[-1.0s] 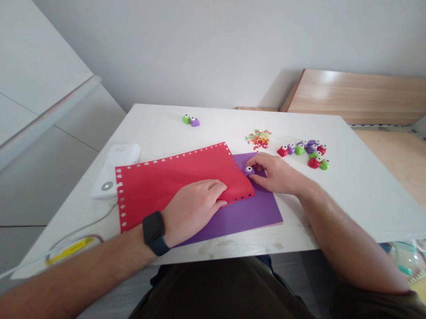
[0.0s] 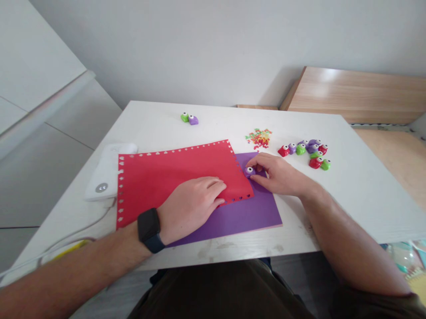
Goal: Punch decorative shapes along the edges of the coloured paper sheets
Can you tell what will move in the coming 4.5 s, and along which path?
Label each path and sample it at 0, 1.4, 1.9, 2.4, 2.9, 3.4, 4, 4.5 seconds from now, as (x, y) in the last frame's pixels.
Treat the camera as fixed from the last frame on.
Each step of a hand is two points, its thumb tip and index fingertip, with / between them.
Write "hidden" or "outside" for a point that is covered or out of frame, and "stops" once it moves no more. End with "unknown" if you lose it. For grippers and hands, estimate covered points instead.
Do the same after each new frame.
red paper sheet with punched edges: (180, 182) (181, 182) (180, 181) (176, 176) stops

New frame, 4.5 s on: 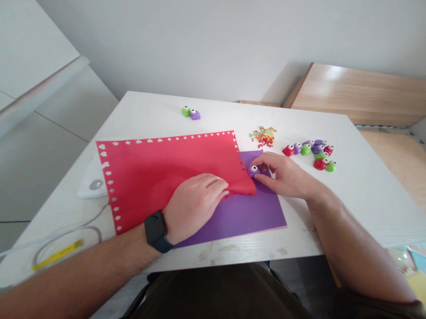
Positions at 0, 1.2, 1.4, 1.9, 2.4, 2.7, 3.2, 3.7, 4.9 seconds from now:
red paper sheet with punched edges: (176, 175) (182, 181) (181, 181) (182, 181) (184, 181) (184, 181) (181, 181) stops
small purple craft punch: (254, 170) (249, 172) (249, 172) (247, 173) stops
left hand: (227, 192)/(227, 190) (232, 198)/(229, 191) (233, 201)/(231, 188) (234, 204)/(232, 189) (235, 203)/(232, 191) (236, 201)/(232, 191) (234, 198)/(232, 187) stops
right hand: (258, 176)/(251, 170) (253, 176)/(245, 170) stops

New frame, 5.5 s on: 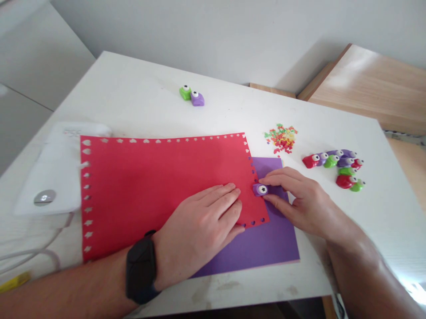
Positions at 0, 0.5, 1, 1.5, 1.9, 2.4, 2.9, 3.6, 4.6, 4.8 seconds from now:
red paper sheet with punched edges: (172, 189) (173, 189) (173, 188) (176, 187) (182, 185) stops
left hand: (244, 223)/(241, 206) (243, 222)/(242, 206) (244, 224)/(242, 208) (244, 227)/(243, 207) (246, 205)/(248, 189) (277, 159)/(263, 159) (276, 163)/(264, 161) (273, 166)/(265, 165) stops
right hand: (269, 195)/(260, 186) (268, 195)/(259, 185) (268, 194)/(259, 186) (272, 199)/(262, 180) (278, 196)/(266, 182) (286, 179)/(282, 163) (291, 176)/(287, 159) (286, 177)/(280, 165) (287, 178)/(279, 163) (287, 178)/(280, 161)

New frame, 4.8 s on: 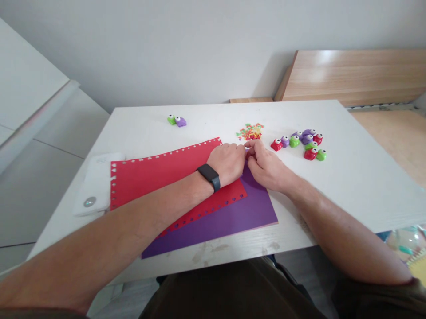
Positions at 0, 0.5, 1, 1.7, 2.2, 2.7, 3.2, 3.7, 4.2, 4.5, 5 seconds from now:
small purple craft punch: hidden (237, 174) (235, 171) (242, 159) (250, 147) (259, 137) (256, 141) (251, 148) (256, 141) stops
left hand: (241, 156)/(239, 157) (240, 146)/(237, 154) (224, 162)/(220, 167) (231, 207)/(219, 185) stops
right hand: (250, 159)/(242, 148) (250, 158)/(243, 151) (237, 176)/(231, 169) (242, 162)/(240, 158) (251, 139)/(253, 148) (257, 137)/(261, 134) (254, 143)/(257, 140) (250, 151)/(251, 146) (254, 135)/(257, 140) (257, 131)/(259, 138) (258, 134)/(257, 143)

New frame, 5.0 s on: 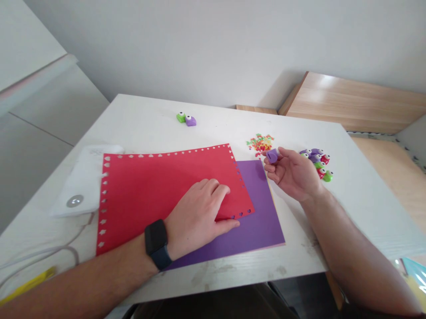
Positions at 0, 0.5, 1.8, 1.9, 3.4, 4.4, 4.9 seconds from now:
right hand: (277, 148)/(274, 157) (271, 151)/(271, 155) (273, 147)/(276, 153) (273, 147)/(276, 153) (273, 146)/(274, 149) (267, 153)/(264, 150) (258, 164)/(257, 157)

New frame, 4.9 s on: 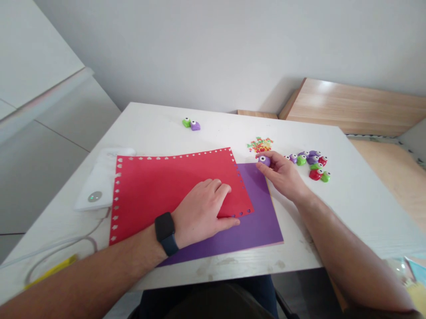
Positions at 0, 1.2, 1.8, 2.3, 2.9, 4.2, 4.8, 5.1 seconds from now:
right hand: (258, 164)/(257, 158) (263, 159)/(258, 156) (262, 165)/(257, 155) (267, 167)/(259, 157) (270, 166)/(261, 158) (265, 166)/(258, 154) (255, 173)/(251, 160) (258, 172)/(254, 160)

